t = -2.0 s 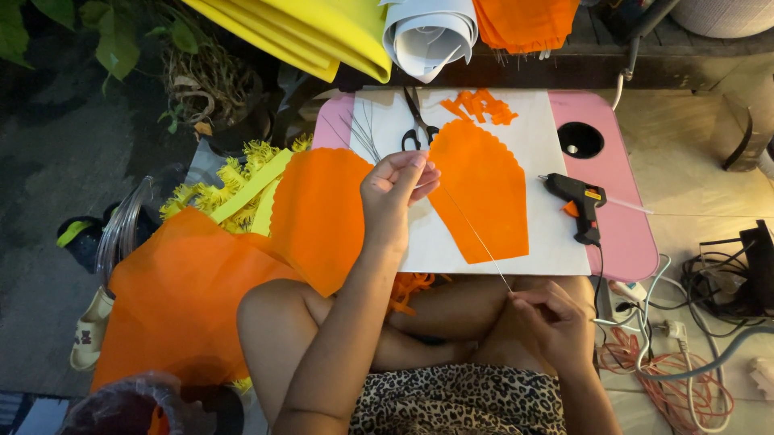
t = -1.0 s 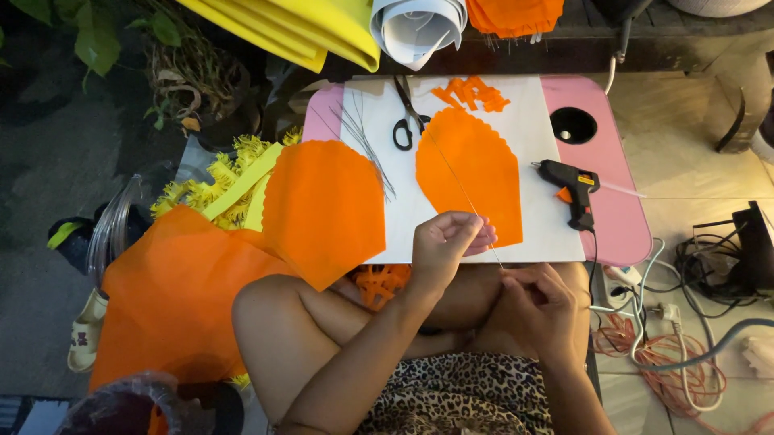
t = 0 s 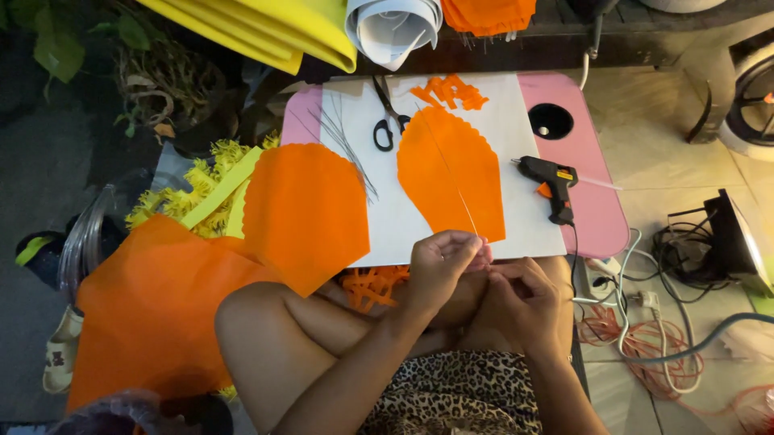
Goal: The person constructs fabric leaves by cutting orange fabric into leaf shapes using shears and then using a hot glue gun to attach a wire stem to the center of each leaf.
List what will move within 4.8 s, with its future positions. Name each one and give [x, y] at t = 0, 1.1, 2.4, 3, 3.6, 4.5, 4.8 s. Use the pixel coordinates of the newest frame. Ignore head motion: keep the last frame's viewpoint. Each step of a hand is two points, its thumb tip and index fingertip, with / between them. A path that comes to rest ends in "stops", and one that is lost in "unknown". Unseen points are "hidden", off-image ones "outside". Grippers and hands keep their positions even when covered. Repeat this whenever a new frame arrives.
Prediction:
thin wire stem: [457, 188] [449, 194] [421, 214] [420, 213] [442, 202] [420, 217] [421, 216]
left hand: [479, 239]/[485, 246] [474, 241]/[474, 237] [424, 217]/[425, 217] [424, 219]/[422, 220] [466, 249]/[465, 239] [418, 215]/[420, 213] [418, 217]/[420, 214]
right hand: [493, 275]/[489, 274] [487, 268]/[485, 268] [484, 280]/[481, 276] [487, 279]/[485, 273] [490, 278]/[484, 279] [489, 289]/[485, 291] [488, 291]/[485, 293]

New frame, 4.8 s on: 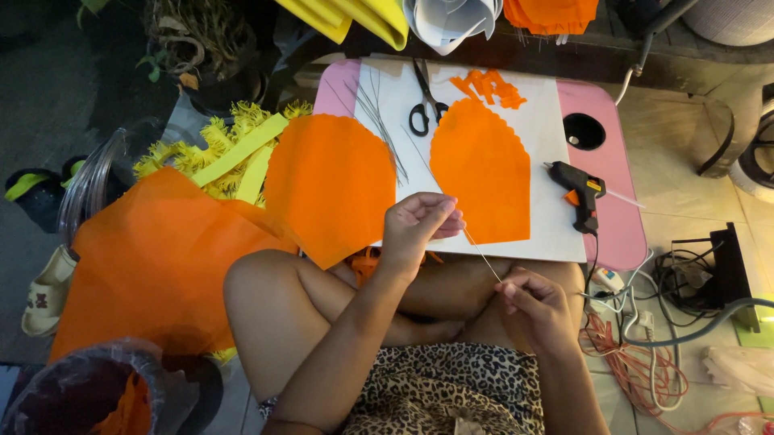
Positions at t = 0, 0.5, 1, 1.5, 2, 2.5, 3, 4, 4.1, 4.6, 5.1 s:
thin wire stem: [451, 204] [439, 221] [443, 233] [445, 235] [442, 234] [441, 238] [440, 244] [449, 197] [446, 196] [442, 217] [442, 233]
left hand: [452, 204]/[453, 202] [403, 177]/[405, 173] [391, 180]/[399, 181] [386, 180]/[394, 182] [382, 178]/[387, 177] [379, 179]/[385, 181] [381, 178]/[385, 182] [484, 252]/[482, 245] [484, 252]/[482, 245] [440, 214]/[440, 209] [414, 194]/[413, 189]
right hand: [505, 288]/[500, 290] [508, 297]/[505, 299] [515, 305]/[508, 308] [515, 305]/[510, 310] [509, 299]/[502, 302] [511, 299]/[503, 301] [503, 300]/[497, 304] [501, 278]/[499, 270] [502, 277]/[500, 270] [491, 297]/[485, 304] [493, 308]/[487, 316]

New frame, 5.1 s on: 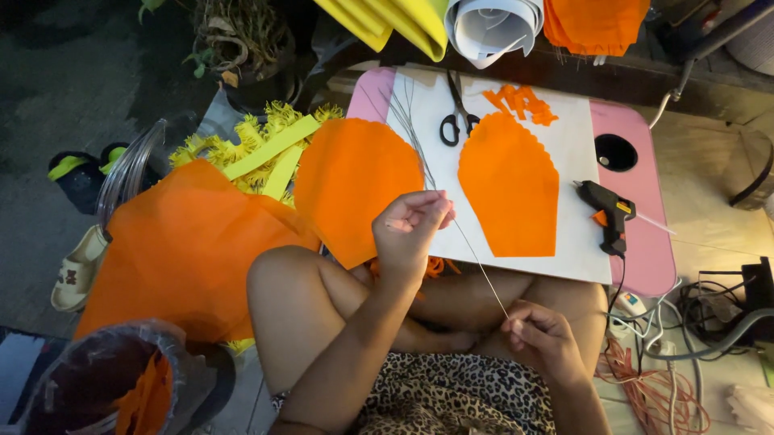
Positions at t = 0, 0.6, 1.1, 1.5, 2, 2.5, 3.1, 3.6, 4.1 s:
thin wire stem: [467, 242] [453, 246] [493, 233] [507, 226] [521, 213] [519, 215] [493, 213] stops
black-handled scissors: [458, 110] [458, 110] [458, 110] [455, 112] [442, 122] [439, 129] stops
left hand: [444, 201]/[443, 195] [415, 190]/[412, 182] [434, 155]/[445, 141] [439, 152]/[475, 131] [415, 154]/[455, 144] [478, 204]/[478, 178] [480, 214]/[481, 176] [479, 216]/[480, 180] [490, 215]/[478, 184]
right hand: [512, 321]/[505, 328] [506, 321]/[499, 328] [529, 300]/[525, 289] [537, 287]/[530, 273] [543, 275]/[536, 276] [537, 277]/[537, 267] [514, 278]/[513, 267] [513, 278]/[512, 267] [511, 285]/[510, 273]

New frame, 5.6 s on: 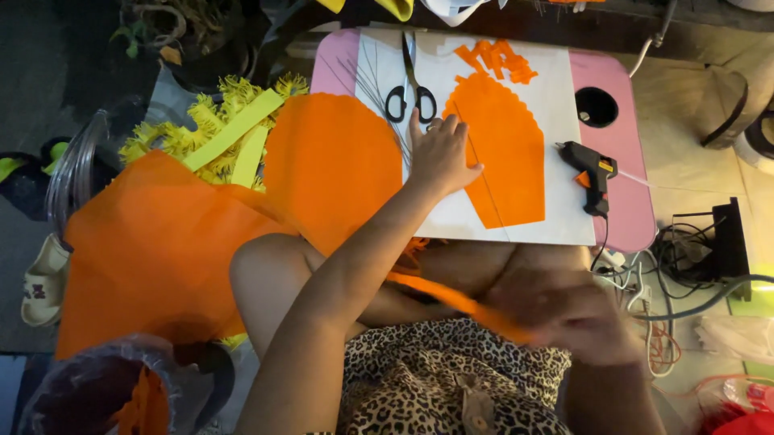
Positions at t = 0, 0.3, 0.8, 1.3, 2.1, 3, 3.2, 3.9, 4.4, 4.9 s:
black hot glue gun: [594, 169] [594, 169] [597, 164] [635, 136] [494, 88] [494, 90] [496, 93] [506, 102] stops
narrow orange fabric strip: [457, 300] [456, 272] [406, 286] stops
right hand: [525, 333]/[516, 328] [568, 195]/[564, 203] [588, 182]/[618, 179] [635, 161]/[653, 157] [501, 111]/[515, 102] [503, 112]/[515, 103] [505, 116]/[519, 105] [514, 125]/[527, 115] stops

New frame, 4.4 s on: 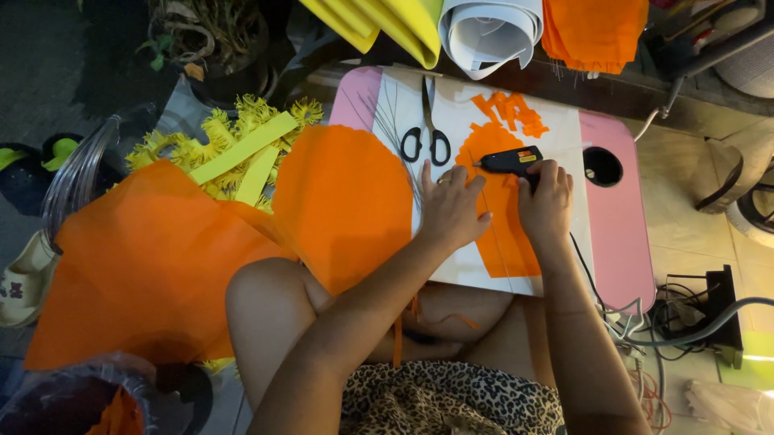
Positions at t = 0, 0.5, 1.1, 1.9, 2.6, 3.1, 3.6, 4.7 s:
black hot glue gun: [515, 162] [516, 165] [519, 165] [519, 159] [519, 167] [523, 166] [534, 166] [606, 223]
right hand: [520, 182]/[534, 173] [523, 185]/[536, 176] [525, 188]/[539, 176] [527, 181]/[537, 175] [524, 190]/[540, 176] [530, 190]/[542, 178] [541, 189]/[562, 175] [475, 332]/[494, 333]

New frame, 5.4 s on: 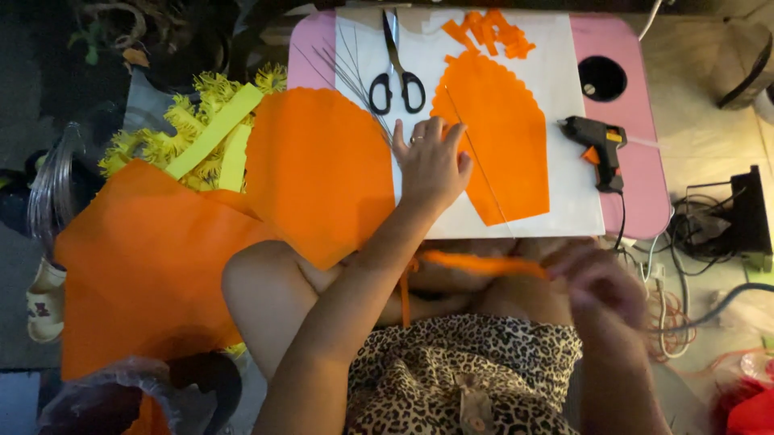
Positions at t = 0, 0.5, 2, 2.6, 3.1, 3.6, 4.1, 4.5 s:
narrow orange fabric strip: [447, 260] [493, 237] [478, 207] stops
right hand: [571, 294]/[568, 290] [518, 111]/[518, 97] [455, 91]/[457, 91] [453, 94]/[457, 95] [453, 98]/[457, 86] [471, 94]/[453, 85] [469, 99]/[443, 90] [471, 107]/[446, 90]

